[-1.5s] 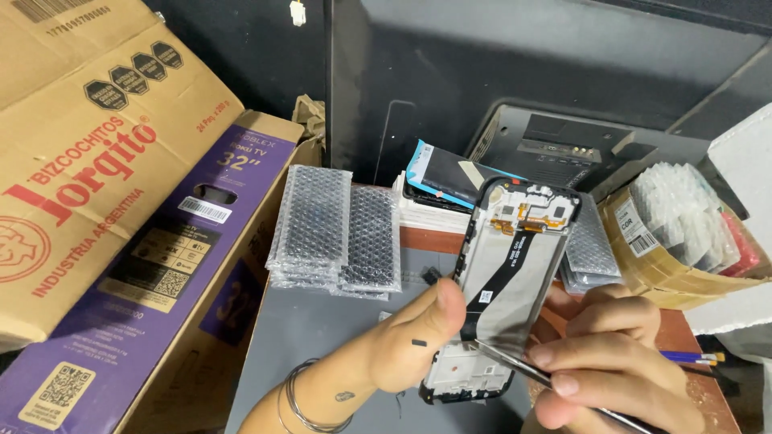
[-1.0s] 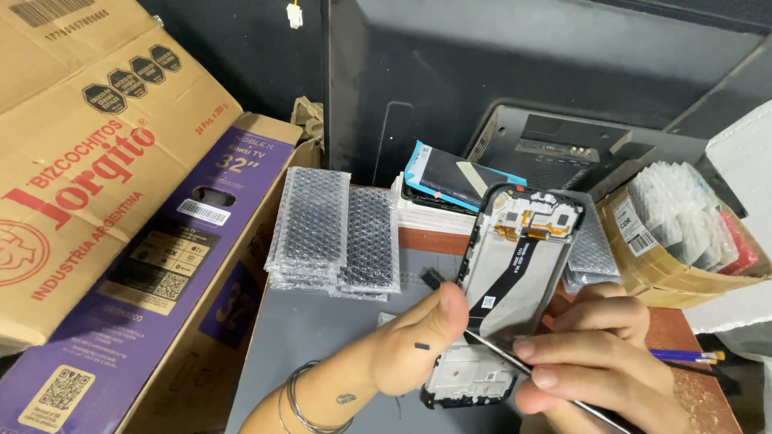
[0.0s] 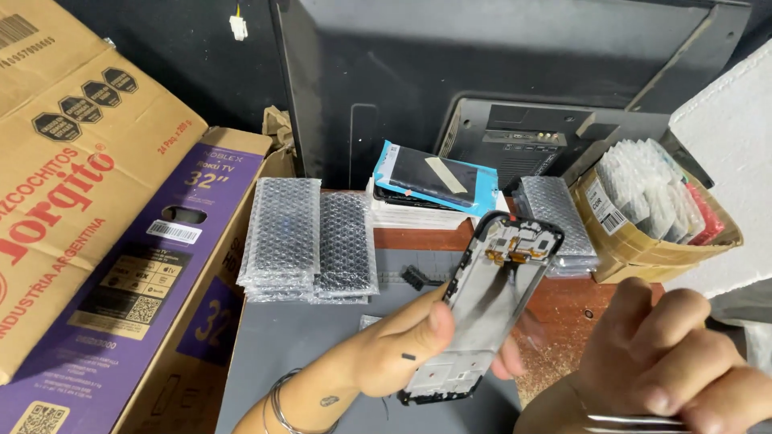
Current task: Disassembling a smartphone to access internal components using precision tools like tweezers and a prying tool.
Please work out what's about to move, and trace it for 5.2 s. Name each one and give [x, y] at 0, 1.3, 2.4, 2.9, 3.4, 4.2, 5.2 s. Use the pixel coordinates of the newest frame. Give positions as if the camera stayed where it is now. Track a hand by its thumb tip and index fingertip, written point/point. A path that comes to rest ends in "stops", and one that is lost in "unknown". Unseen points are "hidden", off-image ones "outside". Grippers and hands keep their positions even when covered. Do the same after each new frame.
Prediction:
smartphone screen and frame assembly: [485, 309] [489, 330] [508, 349] [492, 333] [446, 321] [406, 271] [406, 267]
metal tweezers: [639, 423] [615, 330] [626, 349] [602, 316] [563, 289] [495, 277] [483, 289]
left hand: [438, 312]/[513, 364] [439, 351]/[519, 343] [441, 375]/[542, 350] [452, 359]/[514, 318] [456, 289]/[459, 250] [405, 242]/[399, 217] [405, 252]/[391, 217]
right hand: [712, 419]/[687, 421] [600, 339]/[608, 332] [571, 359]/[622, 351] [590, 324]/[584, 309] [516, 290]/[519, 289] [460, 285]/[464, 270] [447, 306]/[451, 286]

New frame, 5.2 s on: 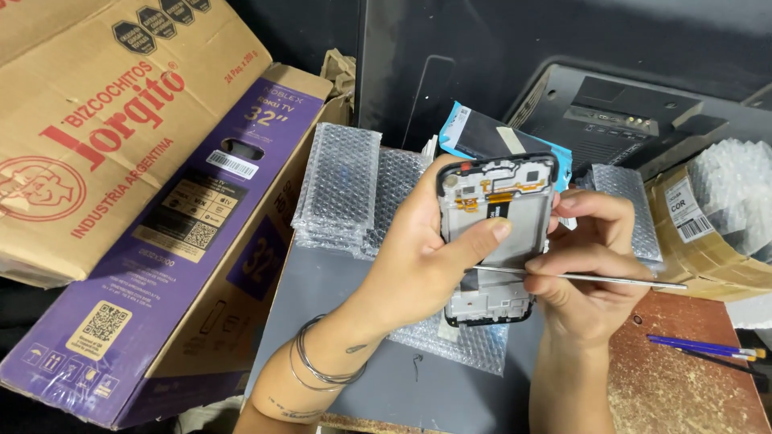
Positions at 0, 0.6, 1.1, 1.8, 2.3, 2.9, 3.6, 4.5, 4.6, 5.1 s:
smartphone screen and frame assembly: [495, 239] [506, 243] [509, 245] [506, 244] [503, 260] [510, 262] [521, 290] [563, 281] [559, 290] [542, 315]
metal tweezers: [579, 277] [593, 283] [592, 291] [592, 293] [639, 292] [601, 301] [632, 309] [611, 322] [613, 321] [630, 320]
left hand: [506, 223]/[488, 181] [510, 230]/[504, 186] [513, 234]/[509, 188] [512, 234]/[506, 188] [523, 239]/[512, 196] [511, 243]/[522, 210] [527, 256]/[572, 181] [559, 260]/[587, 215] [560, 261]/[588, 216] [568, 259]/[574, 218]
right hand: [534, 288]/[537, 267] [541, 298]/[543, 275] [546, 305]/[547, 283] [540, 307]/[543, 283] [588, 299]/[582, 282] [594, 312]/[594, 292] [622, 316]/[619, 296] [568, 286]/[595, 312] [567, 282]/[603, 317] [583, 278]/[639, 309]

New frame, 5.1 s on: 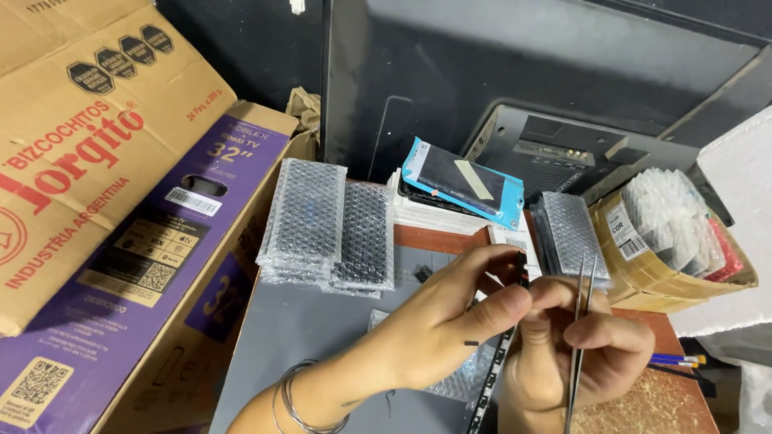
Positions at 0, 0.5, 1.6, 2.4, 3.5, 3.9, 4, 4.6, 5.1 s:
smartphone screen and frame assembly: [501, 347] [520, 332] [494, 347] [492, 345] [501, 322] stops
metal tweezers: [578, 347] [632, 322] [605, 381] [614, 379] [616, 411] [612, 406] [612, 408] [611, 412] [622, 410]
left hand: [517, 295]/[523, 252] [503, 300]/[498, 233] [502, 275]/[531, 250] [498, 274]/[527, 249] [513, 374]/[552, 257] [512, 373]/[549, 253] [514, 373]/[549, 251] [521, 378]/[549, 250] [513, 370]/[542, 249]
right hand: [534, 309]/[585, 336] [599, 297]/[632, 306] [611, 399]/[627, 391] [611, 391]/[637, 392] [625, 431]/[580, 394] [618, 425]/[576, 389] [615, 426]/[574, 388] [611, 427]/[578, 393] [613, 416]/[567, 381]

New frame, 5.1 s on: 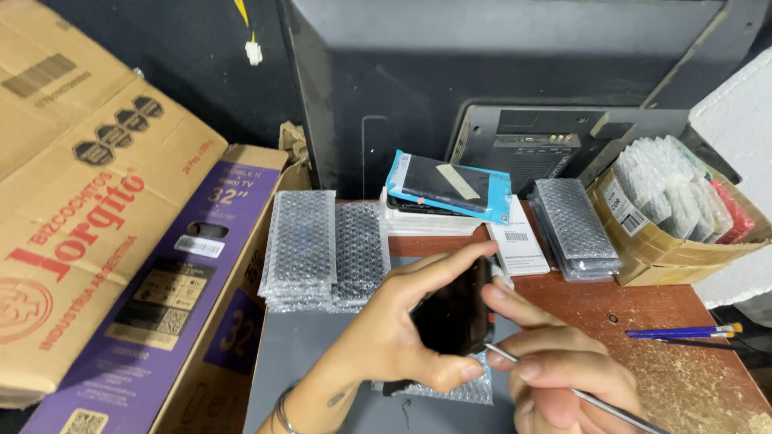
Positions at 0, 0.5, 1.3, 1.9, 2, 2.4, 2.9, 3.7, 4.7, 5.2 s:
smartphone screen and frame assembly: [454, 317] [474, 315] [467, 317] [464, 312] [465, 313] [462, 310] [465, 304] stops
metal tweezers: [573, 391] [573, 390] [551, 396] [544, 394] [551, 390] [546, 392] [551, 387] stops
left hand: [476, 364]/[495, 242] [493, 371]/[514, 240] [495, 372]/[511, 246] [498, 370]/[504, 238] [495, 364]/[505, 238] [493, 363]/[502, 236] [495, 359]/[500, 230] [488, 355]/[500, 232] [496, 347]/[498, 230] [490, 349]/[498, 232]
right hand: [562, 397]/[525, 369] [567, 396]/[528, 379] [556, 401]/[524, 388] [529, 402]/[519, 388] [527, 405]/[522, 384] [532, 403]/[524, 389] [541, 399]/[528, 379] [571, 398]/[535, 370] [561, 393]/[531, 369] [551, 393]/[533, 369]

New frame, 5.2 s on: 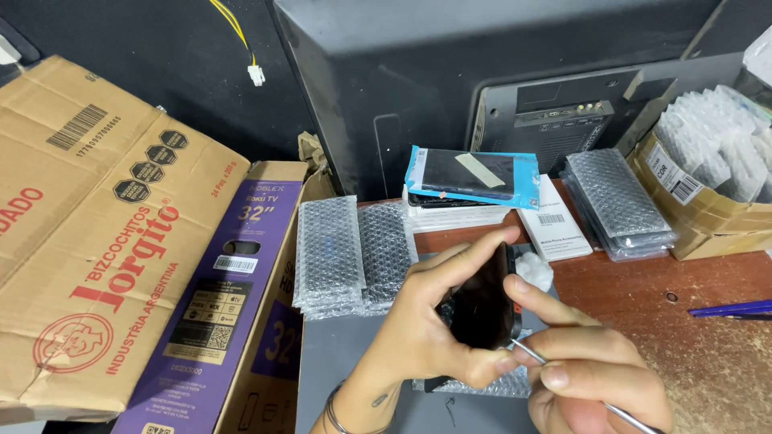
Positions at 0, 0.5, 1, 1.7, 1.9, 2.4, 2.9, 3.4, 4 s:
metal tweezers: [584, 389] [593, 398] [616, 396] [624, 402] [638, 398] [630, 399] [639, 401] [642, 395] [623, 392]
left hand: [513, 354]/[512, 228] [509, 363]/[518, 237] [514, 367]/[517, 238] [507, 366]/[513, 236] [508, 368]/[516, 239] [504, 362]/[513, 238] [502, 361]/[514, 240] [512, 359]/[518, 238] [511, 347]/[497, 222]
right hand: [583, 401]/[561, 374] [580, 407]/[562, 385] [618, 405]/[561, 375] [597, 402]/[564, 384] [629, 403]/[566, 380] [615, 404]/[557, 375] [606, 397]/[557, 379] [607, 391]/[558, 365] [587, 387]/[538, 361]

